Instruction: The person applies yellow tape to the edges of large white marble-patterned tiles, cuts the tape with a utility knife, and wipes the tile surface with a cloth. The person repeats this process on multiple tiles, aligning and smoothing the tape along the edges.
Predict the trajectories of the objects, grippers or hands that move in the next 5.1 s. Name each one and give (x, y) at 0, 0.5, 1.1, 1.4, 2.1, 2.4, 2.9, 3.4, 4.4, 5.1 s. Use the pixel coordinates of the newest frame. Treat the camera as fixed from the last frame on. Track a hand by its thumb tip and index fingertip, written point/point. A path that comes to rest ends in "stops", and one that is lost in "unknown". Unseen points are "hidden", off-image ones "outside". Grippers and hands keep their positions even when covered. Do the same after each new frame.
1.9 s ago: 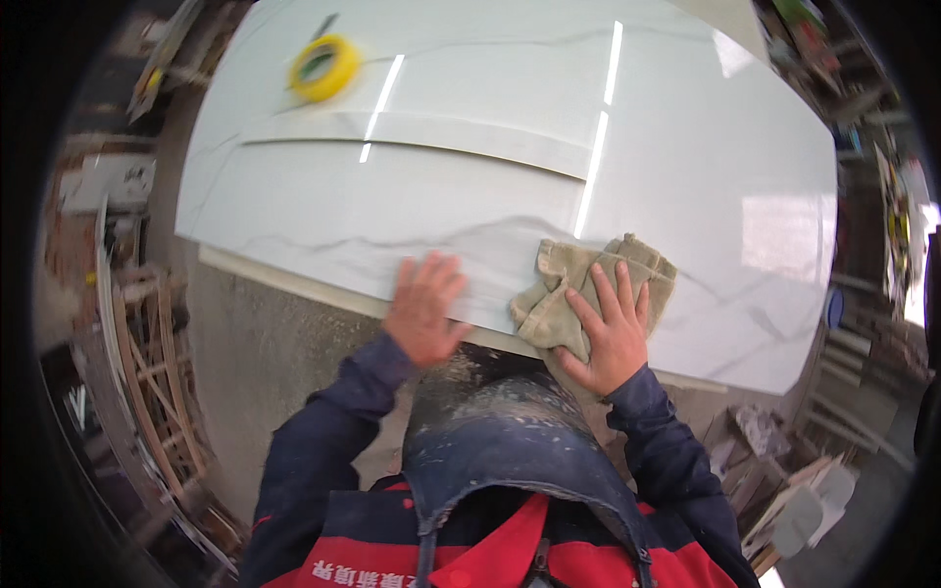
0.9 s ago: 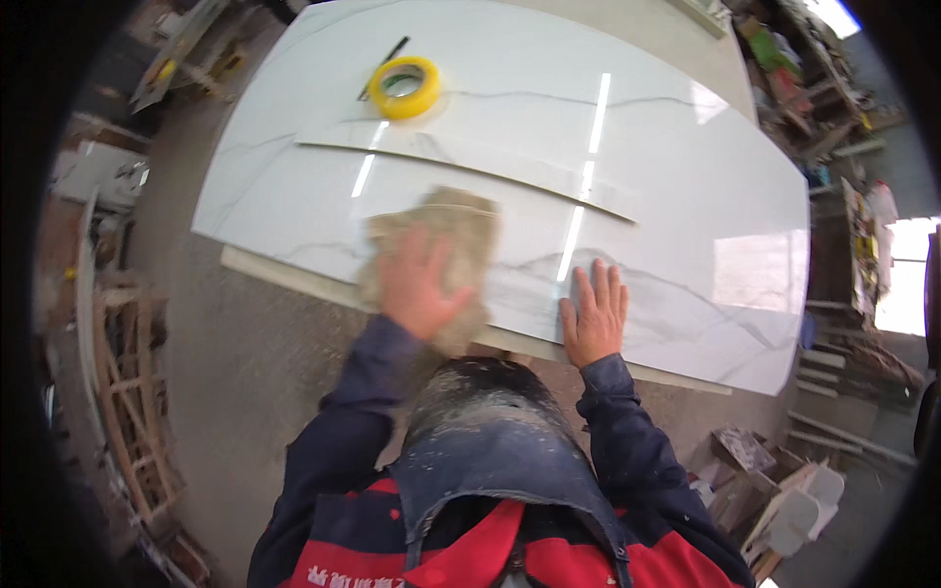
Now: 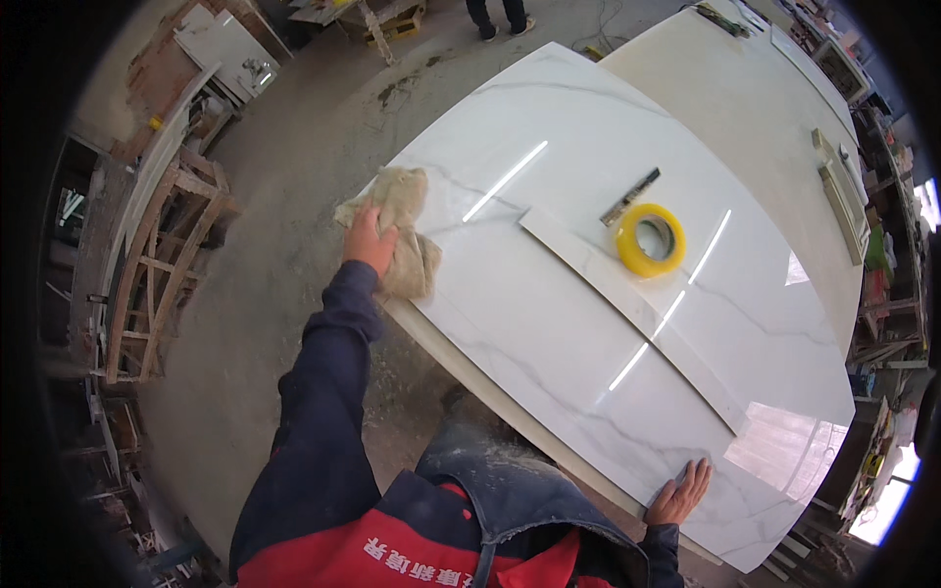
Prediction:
beige cloth rag: (394, 232) (317, 190) (542, 316) (408, 209) (432, 176) (476, 139) (570, 72) (532, 37) (552, 127) (560, 65)
left hand: (393, 233)/(378, 210) (295, 174)/(286, 172) (554, 367)/(556, 320) (422, 231)/(408, 197) (437, 203)/(433, 162) (482, 159)/(483, 124) (576, 76)/(573, 57) (536, 24)/(529, 19) (553, 149)/(576, 130) (565, 53)/(556, 46)
right hand: (675, 483)/(693, 463) (672, 482)/(694, 461) (674, 481)/(695, 461) (677, 486)/(697, 466) (661, 473)/(685, 460) (565, 414)/(600, 406) (560, 426)/(594, 417) stops

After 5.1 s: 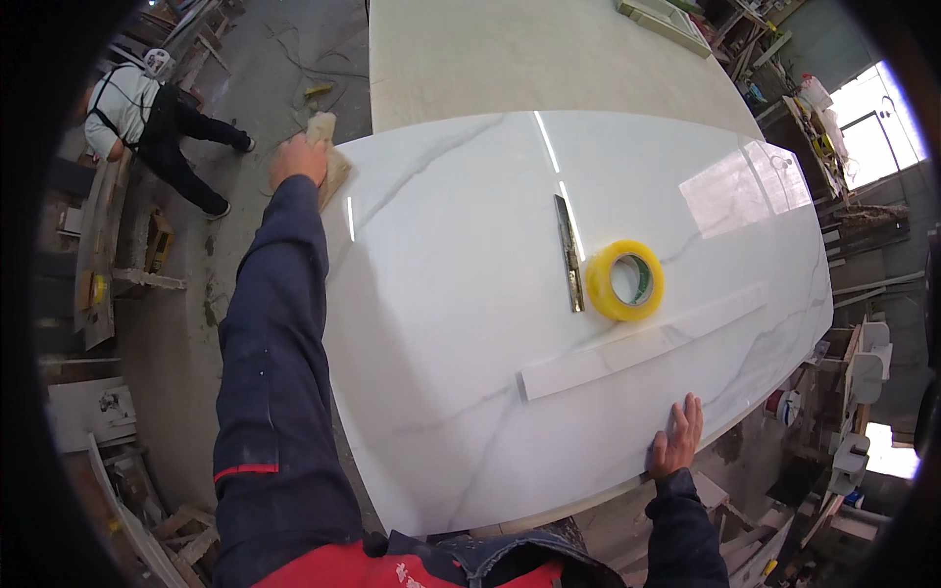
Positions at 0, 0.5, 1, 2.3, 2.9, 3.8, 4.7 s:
beige cloth rag: (326, 159) (236, 344) (452, 444) (329, 205) (482, 448) (309, 526) (488, 459)
left hand: (321, 143)/(303, 144) (221, 332)/(205, 317) (485, 464)/(468, 430) (336, 193)/(316, 195) (509, 448)/(489, 435) (288, 523)/(282, 525) (424, 510)/(422, 482)
right hand: (665, 435)/(678, 405) (659, 423)/(673, 394) (655, 419)/(670, 390) (658, 427)/(675, 397) (635, 410)/(655, 380) (646, 398)/(661, 369) (454, 513)/(429, 485)

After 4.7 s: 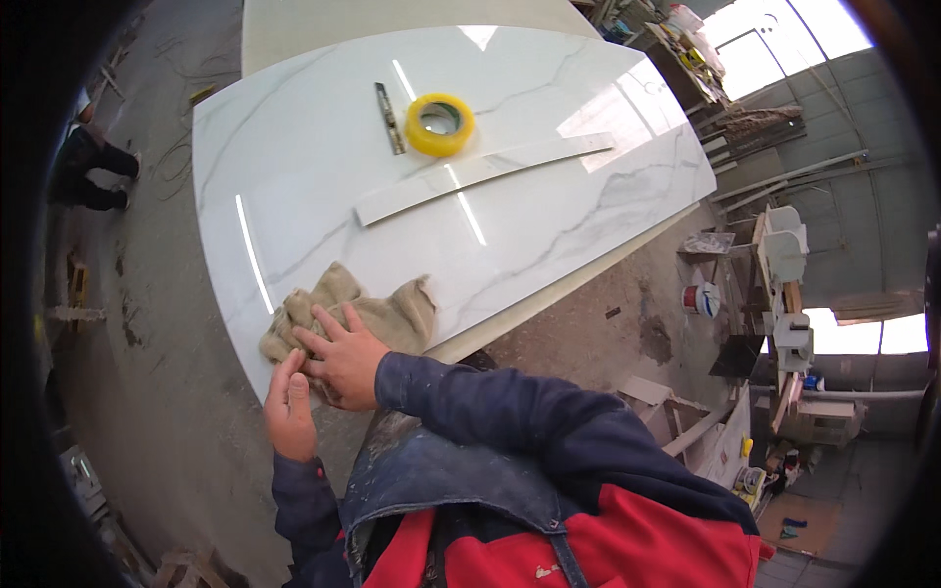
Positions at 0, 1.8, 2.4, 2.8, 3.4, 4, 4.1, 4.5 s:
beige cloth rag: (353, 316) (614, 202) (686, 175) (714, 195) (666, 148) (701, 165) (723, 180) (666, 165)
left hand: (295, 372)/(295, 352) (526, 259)/(517, 231) (536, 261)/(525, 235) (527, 267)/(515, 240) (512, 277)/(499, 250) (524, 278)/(519, 248) (532, 266)/(531, 235) (545, 254)/(535, 230)
right hand: (335, 388)/(303, 354) (602, 226)/(603, 197) (681, 189)/(684, 176) (717, 185)/(718, 183) (658, 160)/(659, 145) (708, 167)/(711, 163) (730, 178)/(733, 175) (684, 178)/(680, 164)

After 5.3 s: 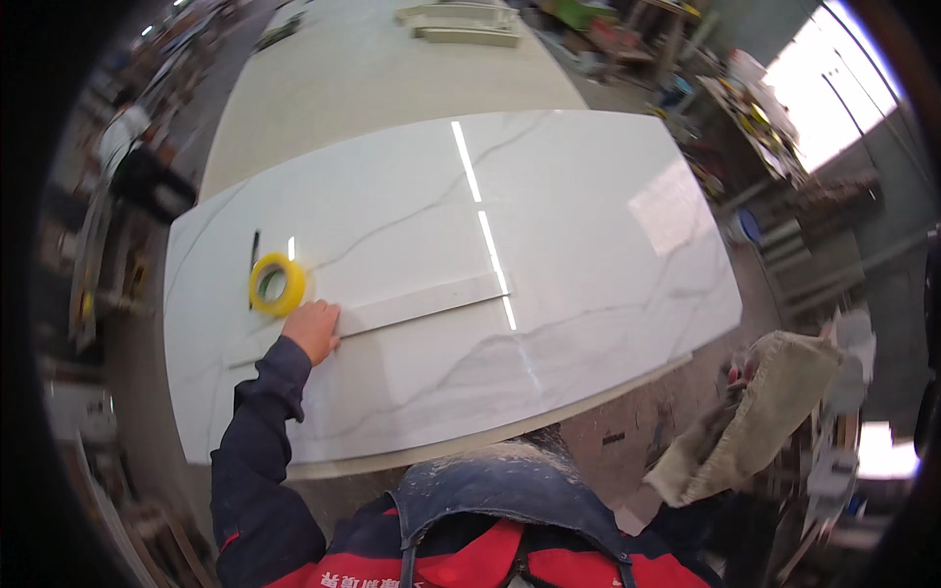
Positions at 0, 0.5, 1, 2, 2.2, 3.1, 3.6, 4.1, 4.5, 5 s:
beige cloth rag: (750, 415) (659, 525) (675, 495) (636, 519) (660, 523) (759, 493) (730, 436) (525, 537) (528, 561) (543, 580)
narrow white marble tile strip: (368, 316) (374, 319) (484, 459) (691, 531) (664, 538) (670, 545) (642, 517) (550, 464) (529, 476) (505, 446)
left hand: (334, 342)/(332, 318) (333, 334)/(335, 319) (420, 490)/(419, 468) (623, 553)/(646, 536) (597, 560)/(607, 538) (651, 561)/(656, 547) (619, 541)/(627, 517) (569, 428)/(611, 418) (525, 458)/(606, 470) (464, 366)/(583, 384)
right hand: (760, 411)/(749, 392) (684, 534)/(689, 507) (667, 514)/(679, 497) (673, 519)/(680, 485) (667, 523)/(684, 502) (784, 501)/(791, 475) (744, 444)/(752, 414) (502, 528)/(502, 517) (498, 560)/(498, 543) (525, 580)/(524, 565)

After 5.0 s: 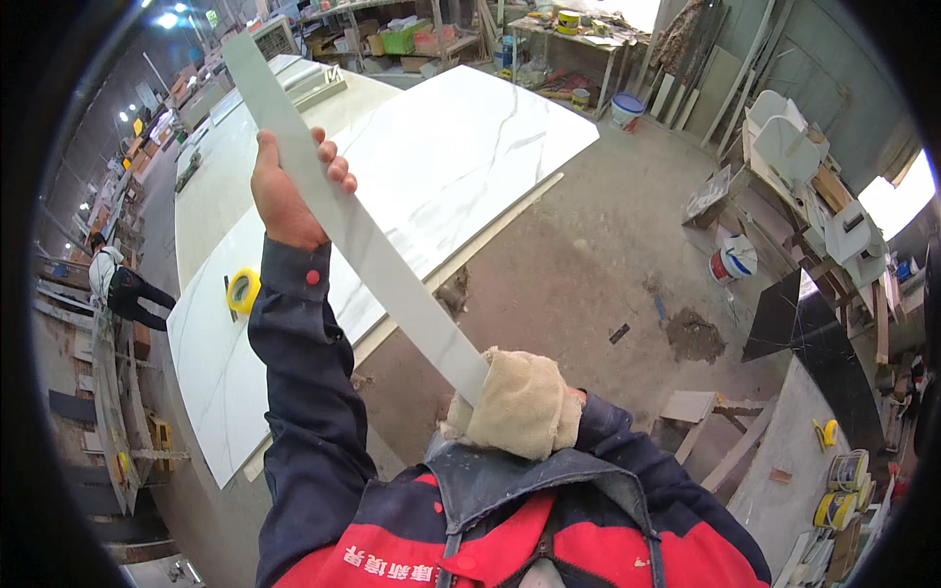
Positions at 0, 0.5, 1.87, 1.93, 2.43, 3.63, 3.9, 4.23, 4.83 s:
beige cloth rag: (518, 403) (576, 283) (457, 363) (452, 355) (478, 187) (602, 183) (536, 105) (383, 140) (383, 140)
narrow white marble tile strip: (360, 243) (319, 233) (411, 228) (413, 227) (480, 133) (299, 223) (336, 272) (316, 309) (348, 292)
left hand: (258, 136)/(315, 132) (210, 143)/(280, 131) (368, 146)/(419, 175) (376, 152)/(424, 182) (453, 228)/(469, 197) (322, 252)/(333, 231) (332, 317)/(339, 301) (338, 313)/(338, 292) (367, 295)/(367, 270)
right hand: (492, 407)/(484, 392) (564, 305)/(553, 279) (446, 333)/(443, 297) (426, 332)/(421, 297) (442, 180)/(466, 123) (619, 147)/(606, 145) (533, 69)/(516, 72) (396, 174)/(401, 179) (448, 189)/(452, 191)

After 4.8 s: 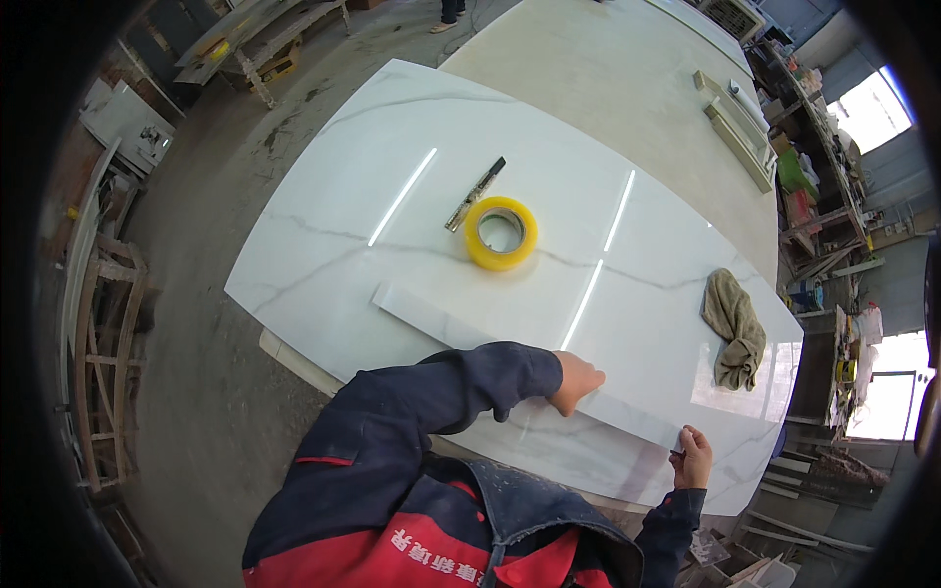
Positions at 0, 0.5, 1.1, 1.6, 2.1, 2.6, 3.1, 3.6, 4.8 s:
yellow tape roll: (501, 234) (501, 234) (499, 231) (624, 336) (636, 410) (627, 456) (728, 479) (714, 464) (709, 458)
narrow white marble tile strip: (559, 385) (555, 380) (539, 363) stops
left hand: (562, 408)/(588, 384) (565, 399)/(584, 379) (508, 282)/(511, 251) (559, 352)/(586, 341) (544, 393)/(553, 389) (548, 411)/(542, 415) (381, 315)/(378, 321) (382, 302)/(376, 314) (377, 302)/(372, 313)
right hand: (687, 429)/(684, 426) (682, 423)/(679, 420) (675, 419)/(678, 419) (651, 363)/(630, 332) (590, 457)/(621, 423) (603, 483)/(622, 447) (717, 473)/(733, 475) (716, 451)/(727, 460) (712, 447)/(721, 457)

